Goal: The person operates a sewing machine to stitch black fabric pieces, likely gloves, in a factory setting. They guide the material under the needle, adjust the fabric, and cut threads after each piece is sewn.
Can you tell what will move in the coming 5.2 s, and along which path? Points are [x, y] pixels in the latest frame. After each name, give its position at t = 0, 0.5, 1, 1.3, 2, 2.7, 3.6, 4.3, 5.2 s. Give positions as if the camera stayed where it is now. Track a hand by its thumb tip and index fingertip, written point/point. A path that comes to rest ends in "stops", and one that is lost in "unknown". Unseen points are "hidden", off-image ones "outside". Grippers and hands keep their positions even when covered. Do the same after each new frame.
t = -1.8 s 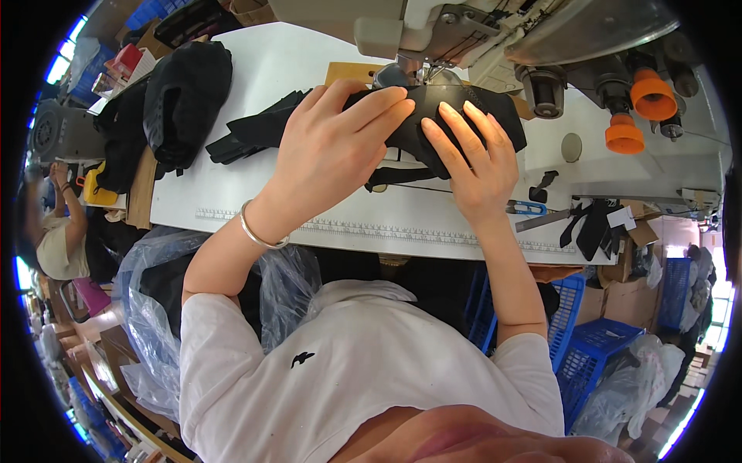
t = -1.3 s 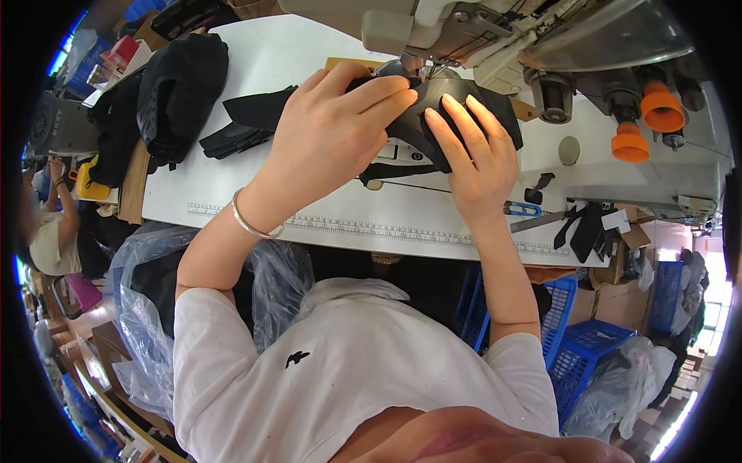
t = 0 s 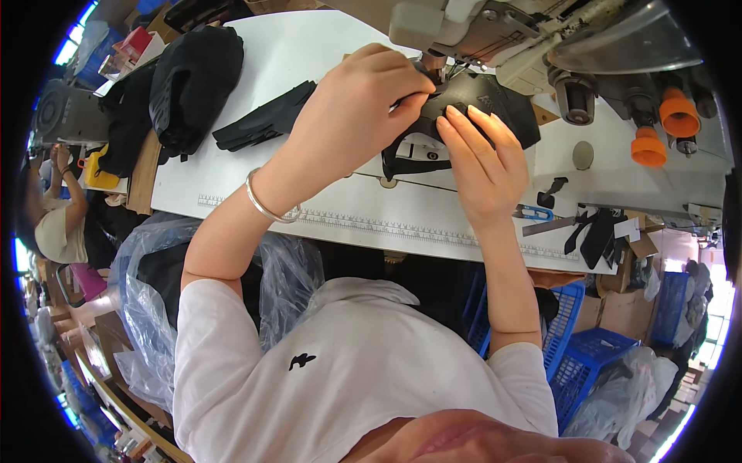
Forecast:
black fabric shoe panel: [446, 109] [448, 101] [451, 96] [447, 102] [453, 137] [434, 146] [432, 145] [433, 147] [426, 143]
left hand: [415, 96]/[423, 86] [410, 111]/[420, 96] [415, 99]/[419, 91] [417, 95]/[424, 88] [437, 114]/[435, 104] [406, 141]/[428, 129] [406, 141]/[425, 128] [407, 145]/[428, 130] [408, 120]/[430, 103]
right hand: [450, 141]/[445, 120] [449, 142]/[445, 122] [452, 135]/[449, 115] [460, 132]/[453, 110] [497, 113]/[475, 93] [445, 167]/[461, 120] stops

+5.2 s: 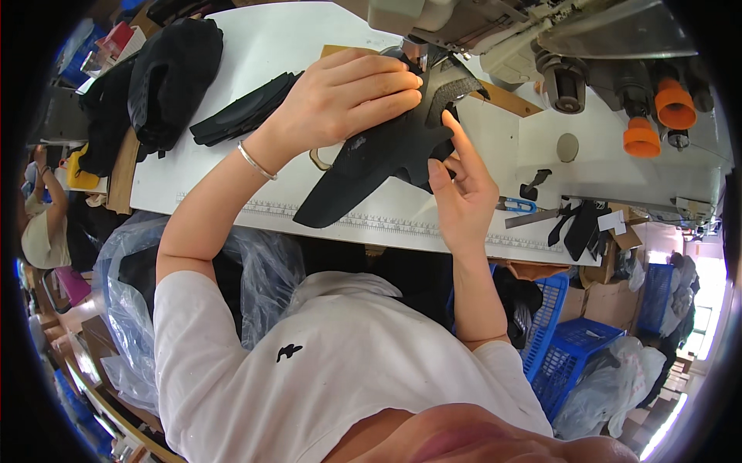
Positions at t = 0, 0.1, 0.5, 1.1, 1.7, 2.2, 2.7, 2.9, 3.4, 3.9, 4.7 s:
black fabric shoe panel: [406, 133] [407, 132] [404, 128] [413, 134] [418, 130] [423, 130] [418, 121] [418, 114] [422, 89] [415, 88] [410, 80]
left hand: [387, 111]/[411, 93] [388, 110]/[410, 93] [391, 106]/[415, 86] [387, 119]/[408, 110] [392, 127]/[411, 112] [400, 120]/[414, 111] [398, 107]/[417, 91] [399, 107]/[422, 86] [392, 136]/[419, 103] [413, 123]/[421, 106] [419, 115]/[430, 88]
right hand: [425, 162]/[445, 114] [425, 162]/[445, 115] [428, 158]/[445, 116] [428, 152]/[443, 108] [431, 154]/[446, 109] [436, 149]/[451, 106] [438, 132]/[452, 94] [440, 123]/[454, 86] [433, 119]/[453, 87] [433, 122]/[444, 96] [441, 111]/[448, 87]

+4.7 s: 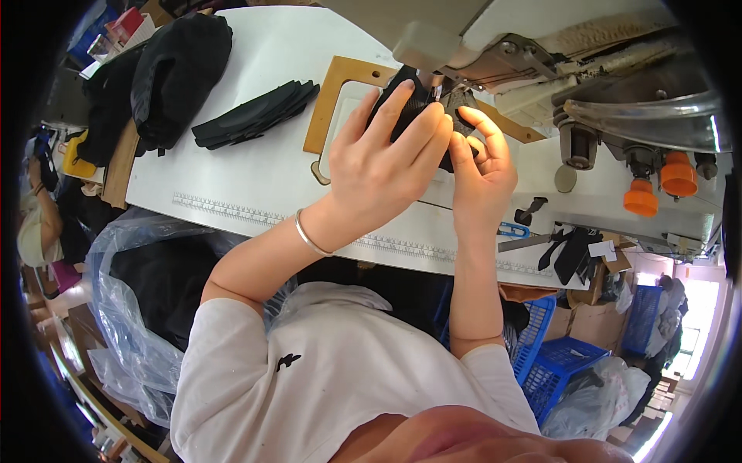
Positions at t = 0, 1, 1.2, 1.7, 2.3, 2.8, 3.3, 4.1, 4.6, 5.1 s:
black fabric shoe panel: [420, 104] [415, 106] [411, 106] [408, 106] [407, 100] [419, 97] [430, 101] [449, 133] stops
left hand: [426, 141]/[439, 116] [447, 141]/[437, 123] [438, 136]/[435, 123] [440, 133]/[441, 121] [437, 135]/[437, 116] [429, 132]/[430, 118] [423, 131]/[426, 118] [406, 134]/[437, 105] stops
right hand: [447, 138]/[456, 113] [479, 140]/[481, 125] [476, 113]/[490, 97] [479, 89]/[485, 85] [475, 110]/[488, 84] [477, 120]/[491, 98] [483, 122]/[487, 105] [494, 126]/[460, 97] [492, 134]/[461, 103] [496, 149]/[464, 111]

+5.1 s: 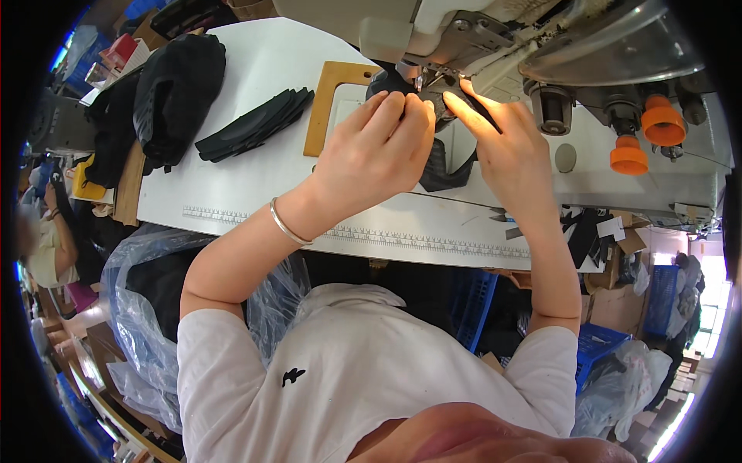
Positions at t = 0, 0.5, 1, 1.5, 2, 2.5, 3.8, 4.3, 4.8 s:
black fabric shoe panel: [441, 119] [429, 122] [420, 118] [410, 115] [394, 120] [388, 124] [418, 125] [422, 124] [429, 126]
left hand: [399, 129]/[421, 107] [384, 120]/[417, 100] [383, 112]/[410, 97] [377, 97]/[404, 89] [367, 85]/[405, 82] [369, 80]/[399, 77] [392, 125]/[407, 105] [394, 124]/[408, 106] [400, 128]/[411, 112]
right hand: [490, 135]/[453, 100] [473, 151]/[451, 108] [461, 160]/[446, 110] [449, 152]/[442, 107] [444, 136]/[444, 97] [442, 140]/[446, 98] [463, 98]/[473, 82] [461, 97]/[473, 83] [464, 90]/[473, 75]

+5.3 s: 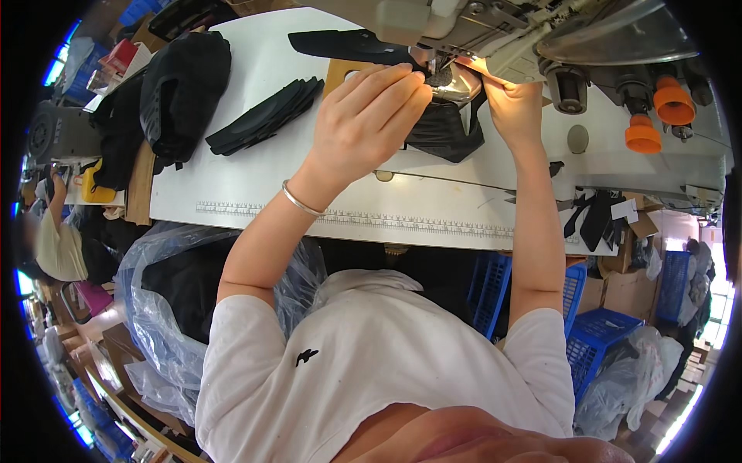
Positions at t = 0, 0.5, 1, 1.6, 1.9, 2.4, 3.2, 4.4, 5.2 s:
black fabric shoe panel: [434, 109] [420, 100] [428, 104] [432, 98] [431, 94] [439, 83] [443, 75] [427, 110] [431, 112]
bundle of black shoe uppers: [118, 122] [118, 122] [118, 122] [118, 122] [118, 122] [122, 121] [61, 165] [151, 89] [151, 89]
left hand: [407, 102]/[422, 89] [352, 72]/[360, 51] [394, 88]/[408, 73] [407, 125]/[438, 105] [182, 60]/[156, 38] [118, 107]/[121, 104] [83, 162]/[82, 169] [406, 123]/[430, 96] [413, 119]/[430, 94]
right hand: [475, 79]/[483, 69] [490, 91]/[486, 80] [448, 110]/[453, 79] [478, 105]/[472, 78] [488, 106]/[480, 81] [491, 106]/[484, 76] [497, 94]/[489, 66] [457, 111]/[457, 78] [459, 113]/[459, 78]

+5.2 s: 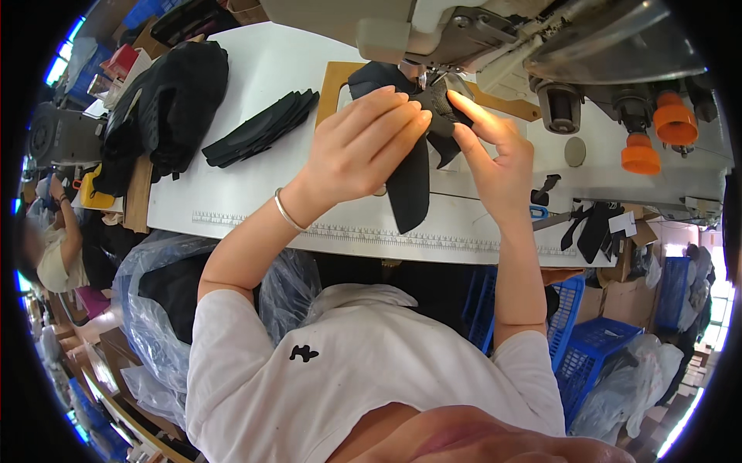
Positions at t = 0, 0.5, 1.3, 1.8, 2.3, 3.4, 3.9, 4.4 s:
black fabric shoe panel: [424, 127] [422, 127] [427, 123] [432, 116] [425, 110] [424, 123] [427, 102] [417, 96]
left hand: [406, 135]/[423, 110] [408, 132]/[427, 121] [408, 141]/[426, 125] [418, 138]/[433, 123] [402, 127]/[423, 114] [390, 132]/[420, 105] [415, 127]/[420, 110] [412, 128]/[425, 103]
right hand: [453, 128]/[453, 92] [447, 126]/[446, 93] [452, 129]/[451, 93] [460, 124]/[457, 92] [442, 136]/[452, 96] [434, 139]/[447, 94] [432, 134]/[444, 91] [429, 135]/[440, 91]

